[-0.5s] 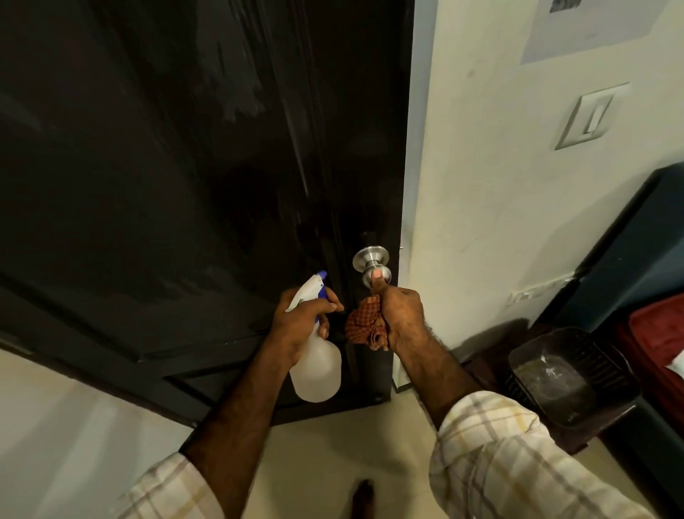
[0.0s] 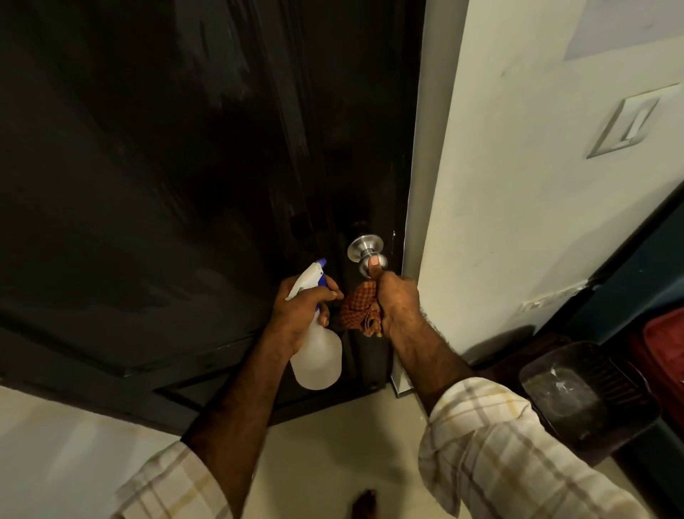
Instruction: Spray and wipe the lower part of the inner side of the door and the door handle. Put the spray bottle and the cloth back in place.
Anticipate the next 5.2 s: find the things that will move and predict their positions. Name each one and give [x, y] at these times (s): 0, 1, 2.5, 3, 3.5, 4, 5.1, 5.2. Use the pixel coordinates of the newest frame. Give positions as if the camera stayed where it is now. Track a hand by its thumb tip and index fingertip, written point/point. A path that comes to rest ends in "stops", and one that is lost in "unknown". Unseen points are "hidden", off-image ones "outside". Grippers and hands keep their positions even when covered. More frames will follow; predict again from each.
white spray bottle with blue nozzle: [315, 340] [338, 349] [552, 399] [574, 391] [588, 415] stops
orange checkered cloth: [361, 307] [412, 330] [594, 385] [644, 365] outside outside outside outside
dark wooden door with silver knob: [214, 198] outside stops
left hand: [331, 295]/[331, 291] [364, 307]/[359, 301] [573, 394]/[549, 364] [597, 383]/[568, 353] outside outside outside outside
right hand: [372, 271]/[373, 283] [420, 273]/[413, 292] [596, 343]/[592, 363] [645, 328]/[626, 348] outside outside outside outside

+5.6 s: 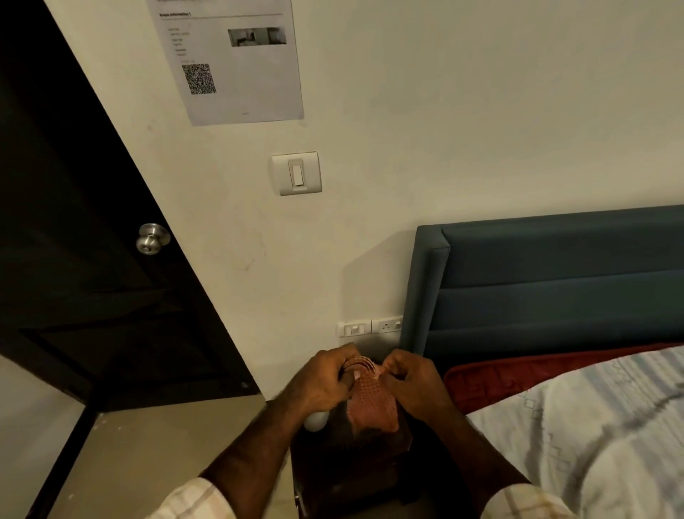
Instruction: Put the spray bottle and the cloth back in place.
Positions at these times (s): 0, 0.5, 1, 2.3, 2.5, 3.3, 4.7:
orange checkered cloth: [370, 398] [363, 398] [353, 359] [341, 373] [335, 356] [335, 321] [339, 326]
left hand: [358, 373]/[364, 369] [350, 355]/[359, 359] [333, 346]/[338, 343] [284, 339]/[290, 334] [286, 348]/[293, 337] [282, 297]/[286, 299] [327, 290]/[328, 292]
right hand: [382, 376]/[382, 376] [380, 345]/[384, 339] [360, 348]/[359, 347] [394, 327]/[391, 325] [393, 329]/[387, 323] [401, 298]/[394, 299] [357, 319]/[358, 310]

